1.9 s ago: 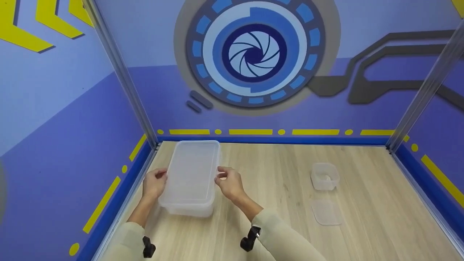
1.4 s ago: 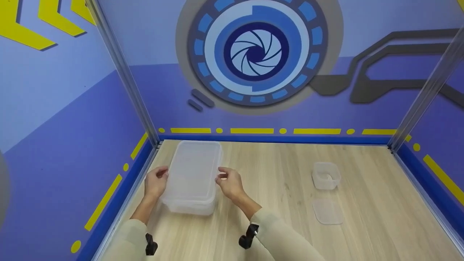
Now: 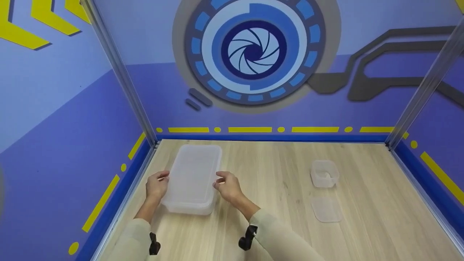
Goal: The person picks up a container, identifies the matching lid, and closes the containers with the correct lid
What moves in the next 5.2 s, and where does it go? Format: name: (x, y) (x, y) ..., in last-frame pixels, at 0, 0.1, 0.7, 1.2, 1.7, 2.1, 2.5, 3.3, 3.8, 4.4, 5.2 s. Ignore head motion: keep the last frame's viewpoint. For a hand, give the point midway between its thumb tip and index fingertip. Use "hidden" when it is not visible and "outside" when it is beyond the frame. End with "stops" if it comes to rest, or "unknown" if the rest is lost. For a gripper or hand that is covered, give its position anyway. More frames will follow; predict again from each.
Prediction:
left hand: (171, 178) (171, 178) (171, 178) (171, 178) (171, 178) (171, 178) (171, 178) (196, 160) (222, 160) (232, 162) (253, 159)
right hand: (218, 181) (218, 182) (218, 183) (218, 184) (218, 183) (218, 184) (226, 186) (259, 178) (266, 174) (276, 172) (293, 168)

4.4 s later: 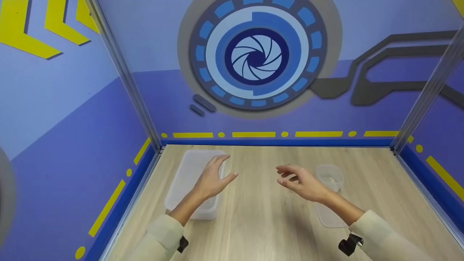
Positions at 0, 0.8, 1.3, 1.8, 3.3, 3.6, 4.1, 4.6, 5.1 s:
left hand: (237, 166) (257, 164) (267, 168) (279, 180) (300, 192) (307, 197) (317, 206) (324, 215) (326, 215)
right hand: (280, 176) (297, 172) (302, 174) (309, 180) (324, 193) (330, 200) (334, 207) (336, 214) (338, 217)

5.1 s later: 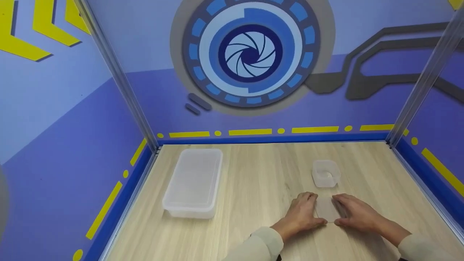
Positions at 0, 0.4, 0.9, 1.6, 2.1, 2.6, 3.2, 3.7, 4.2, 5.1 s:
small translucent square lid: (327, 209) (328, 209) (328, 210) (327, 209) (326, 210) (325, 207) (322, 202) (320, 197) (317, 194) (313, 193)
left hand: (323, 210) (324, 212) (324, 212) (325, 213) (324, 212) (321, 209) (316, 202) (314, 197) (309, 194) (304, 194)
right hand: (335, 211) (334, 212) (333, 211) (333, 212) (333, 212) (333, 208) (330, 201) (328, 197) (325, 194) (322, 194)

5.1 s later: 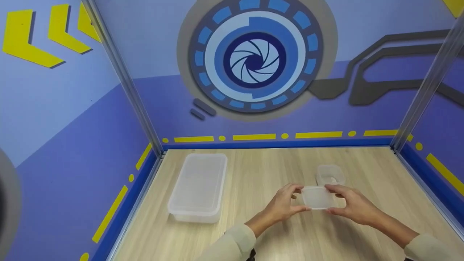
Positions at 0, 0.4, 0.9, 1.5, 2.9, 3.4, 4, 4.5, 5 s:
small translucent square lid: (318, 197) (316, 194) (314, 190) (311, 188) (311, 192) stops
left hand: (309, 199) (307, 195) (305, 191) (302, 188) (301, 194) (300, 191) (300, 193) (302, 193) (306, 196)

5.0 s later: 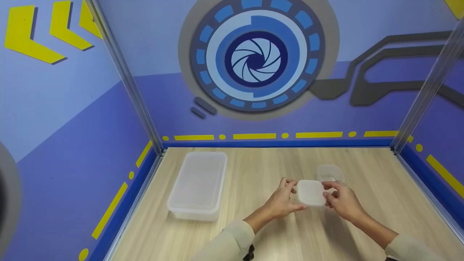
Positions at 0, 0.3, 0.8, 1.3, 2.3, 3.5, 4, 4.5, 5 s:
small translucent square lid: (311, 193) (312, 192) (310, 190) (311, 190) (319, 180) (324, 170) (327, 169) stops
left hand: (305, 196) (306, 194) (304, 192) (306, 193) (312, 183) (318, 174) (320, 172) stops
right hand: (325, 191) (326, 190) (320, 192) (319, 193) (327, 184) (333, 175) stops

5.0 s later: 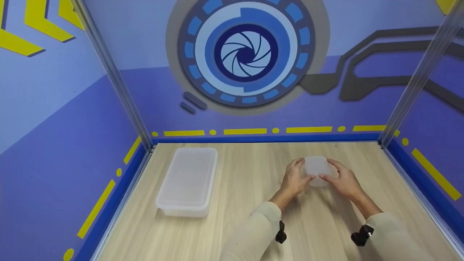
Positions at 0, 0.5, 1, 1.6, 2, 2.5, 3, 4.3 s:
small translucent square lid: (318, 166) (319, 166) (319, 168) (318, 169) (317, 170) (316, 173) (314, 178) (314, 178)
small translucent square container: (318, 174) (318, 174) (319, 174) (318, 175) (317, 177) (316, 180) (314, 185) (313, 184)
left hand: (311, 169) (313, 170) (313, 171) (313, 173) (312, 174) (310, 178) (308, 183) (308, 185)
right hand: (325, 169) (327, 169) (327, 171) (327, 172) (327, 174) (325, 177) (322, 181) (323, 182)

